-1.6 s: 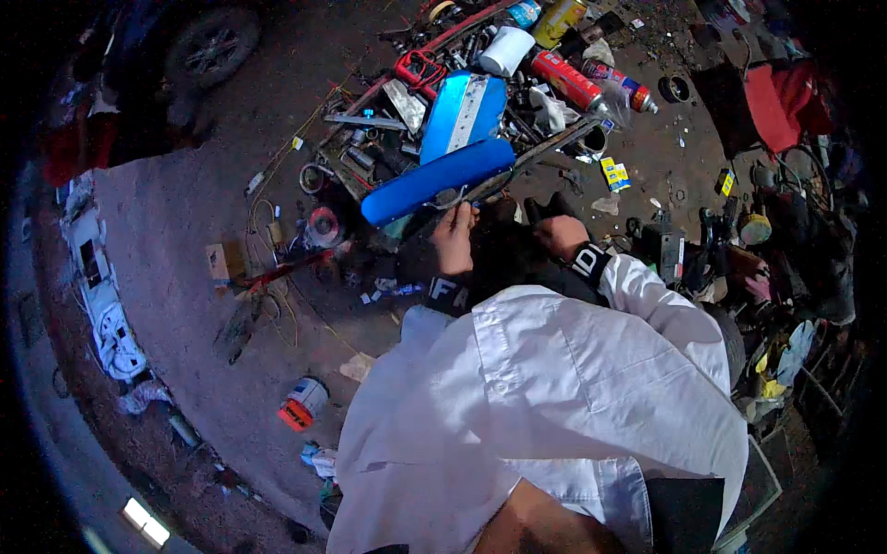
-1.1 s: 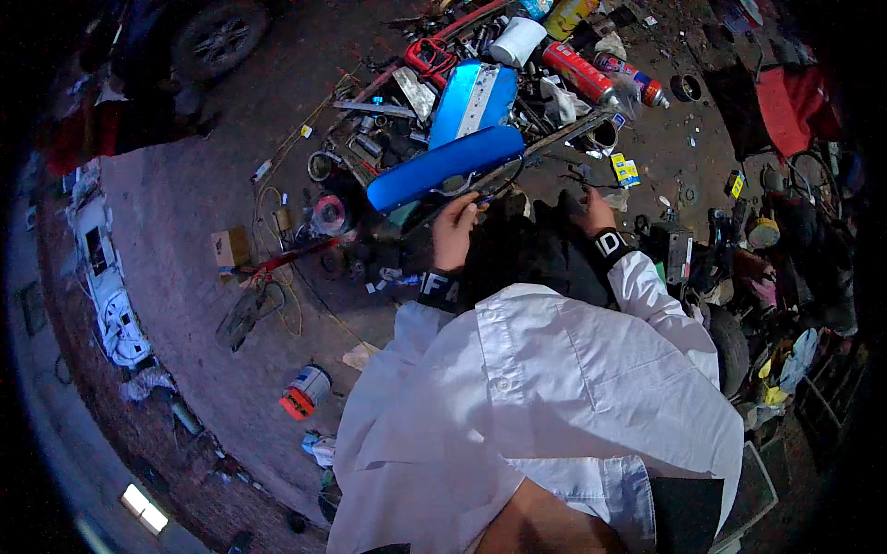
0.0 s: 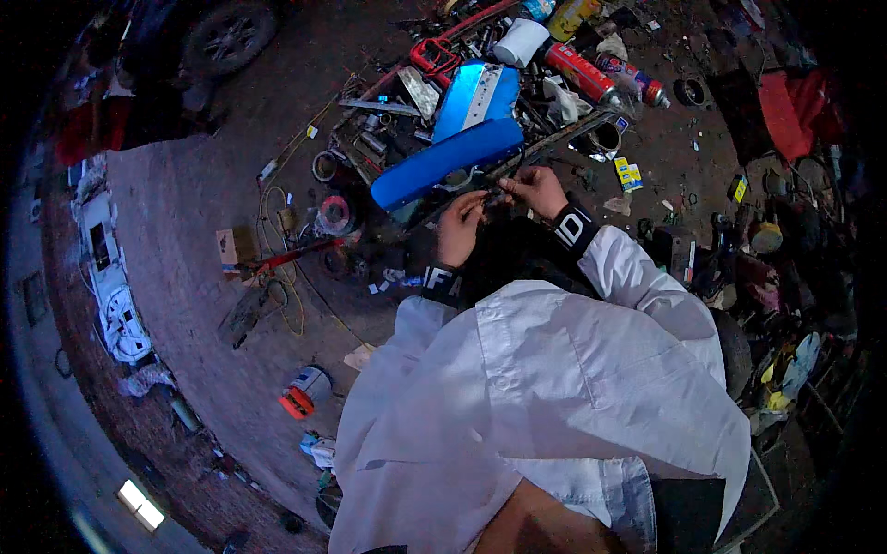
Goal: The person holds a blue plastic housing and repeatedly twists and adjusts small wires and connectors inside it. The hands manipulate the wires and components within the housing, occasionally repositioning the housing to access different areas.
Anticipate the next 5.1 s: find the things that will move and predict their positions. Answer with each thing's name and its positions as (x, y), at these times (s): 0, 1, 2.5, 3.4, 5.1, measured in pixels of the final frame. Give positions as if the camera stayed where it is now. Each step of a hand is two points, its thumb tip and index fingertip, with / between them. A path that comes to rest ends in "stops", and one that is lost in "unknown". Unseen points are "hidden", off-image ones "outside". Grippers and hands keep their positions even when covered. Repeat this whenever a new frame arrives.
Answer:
right hand: (502, 181)/(511, 192) (503, 178)/(505, 199) (504, 198)/(501, 202) (497, 204)/(501, 202) (502, 208)/(502, 211)

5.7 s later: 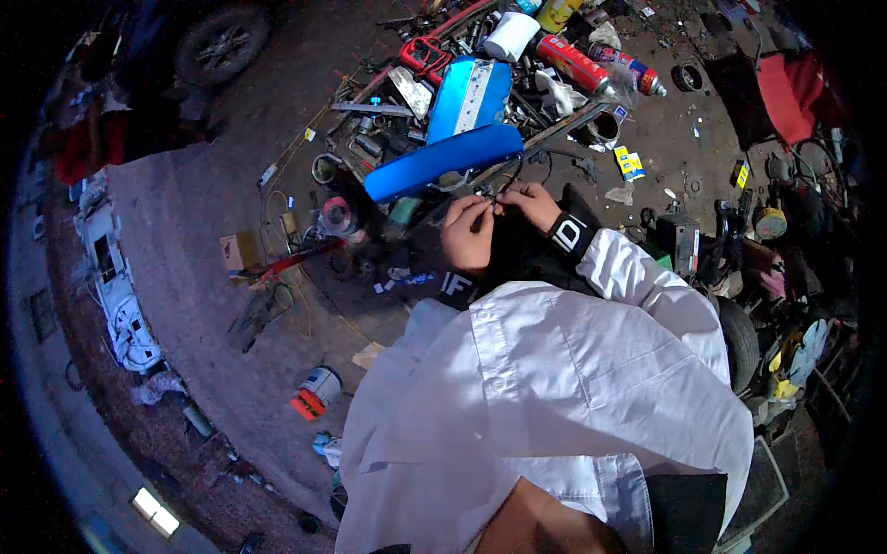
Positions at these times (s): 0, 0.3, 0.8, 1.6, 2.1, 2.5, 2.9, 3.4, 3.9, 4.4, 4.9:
left hand: (489, 211)/(485, 202) (481, 211)/(478, 203) (492, 200)/(481, 203) (486, 216)/(484, 213) (490, 211)/(489, 199) (494, 211)/(491, 202) (492, 210)/(488, 206) (489, 202)/(489, 200) (500, 214)/(494, 203) (505, 242)/(509, 225) (493, 209)/(485, 200)
right hand: (502, 195)/(500, 204) (509, 187)/(502, 193) (503, 199)/(504, 203) (499, 204)/(503, 202) (505, 206)/(505, 194) (507, 204)/(514, 193) (505, 200)/(510, 193) (502, 206)/(507, 190) (504, 190)/(511, 199) stops

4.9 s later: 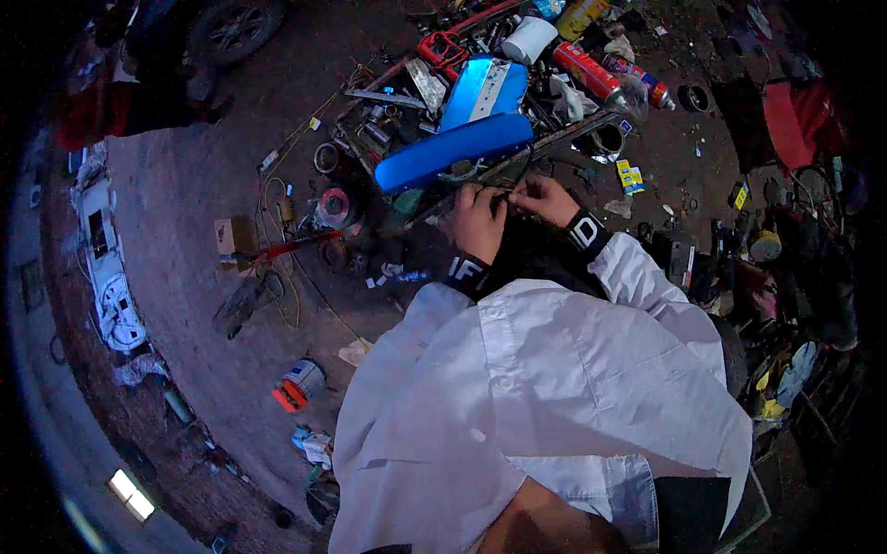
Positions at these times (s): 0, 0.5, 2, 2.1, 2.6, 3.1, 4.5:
left hand: (502, 202)/(495, 192) (502, 204)/(498, 199) (501, 199)/(499, 195) (512, 208)/(508, 201) (509, 230)/(514, 221) (512, 213)/(512, 199) (502, 212)/(490, 217)

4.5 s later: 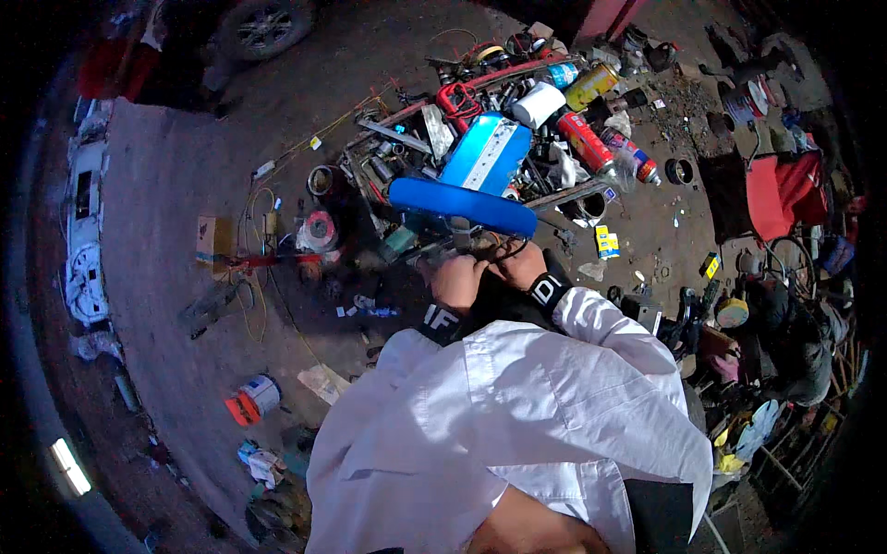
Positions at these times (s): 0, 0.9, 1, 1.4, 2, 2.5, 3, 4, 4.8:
black wire harness with connectors: (489, 256) (489, 242) (496, 233) (495, 234) (497, 252) (495, 250) (503, 253) (493, 242) (493, 243)
left hand: (484, 264)/(471, 267) (491, 270)/(490, 266) (505, 291)/(506, 290) (480, 278)/(471, 278) (487, 261)/(490, 256) (502, 269)/(500, 269) (490, 264)/(492, 256) (484, 251)/(481, 245) (490, 256)/(486, 251)
right hand: (491, 264)/(493, 250) (494, 243)/(500, 245) (498, 231)/(506, 238) (502, 220)/(500, 229) (494, 252)/(501, 255) (502, 251)/(503, 256) (519, 262)/(521, 258) (497, 243)/(495, 253) (497, 246)/(494, 251)

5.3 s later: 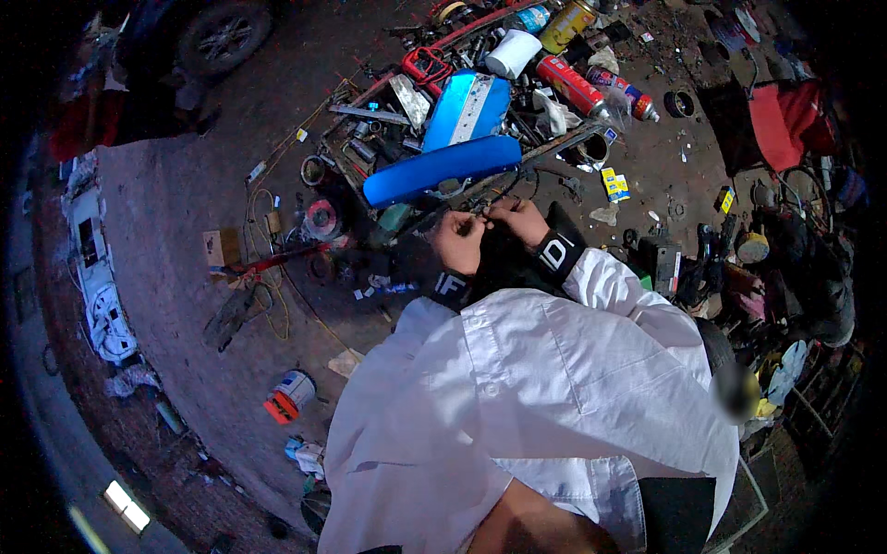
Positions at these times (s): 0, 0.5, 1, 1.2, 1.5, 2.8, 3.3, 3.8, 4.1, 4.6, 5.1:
left hand: (478, 222)/(471, 220) (484, 230)/(483, 221) (493, 219)/(492, 207) (499, 216)/(493, 211) (491, 199)/(487, 208) (487, 238)/(487, 229) (470, 219)/(471, 211) (479, 210)/(472, 209) (474, 209)/(469, 210) (487, 214)/(481, 214) (485, 211)/(479, 210)
right hand: (491, 211)/(489, 213) (493, 216)/(494, 217) (504, 209)/(502, 199) (504, 207)/(504, 198) (505, 205)/(506, 199) (482, 212)/(484, 215) (479, 221)/(486, 216) (492, 213)/(495, 203) (495, 213)/(493, 202) (506, 215)/(505, 208) (503, 212)/(502, 204)

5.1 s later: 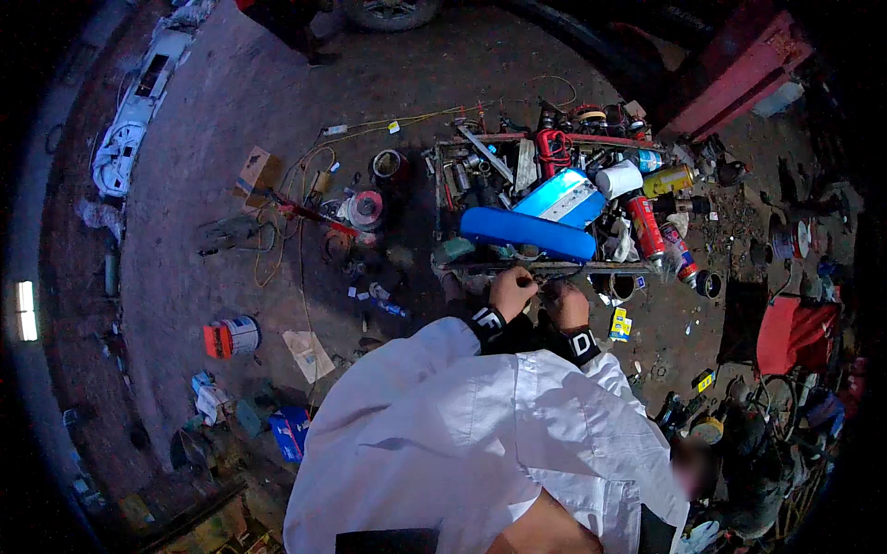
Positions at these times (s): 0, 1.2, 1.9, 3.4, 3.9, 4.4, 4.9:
black wire harness with connectors: (543, 283) (535, 297) (540, 286) (525, 290) (541, 284) (543, 278) (544, 278)
left hand: (535, 287)/(529, 283) (528, 303)/(530, 291) (533, 293)/(527, 288) (517, 307)/(520, 293) (530, 293)/(536, 281) (535, 281)/(538, 275) (535, 280)/(533, 280)
right hand: (546, 295)/(549, 289) (536, 302)/(538, 301) (539, 295)/(544, 282) (529, 293)/(524, 290) (537, 293)/(542, 286) (547, 285)/(549, 278) (547, 288)/(552, 280)

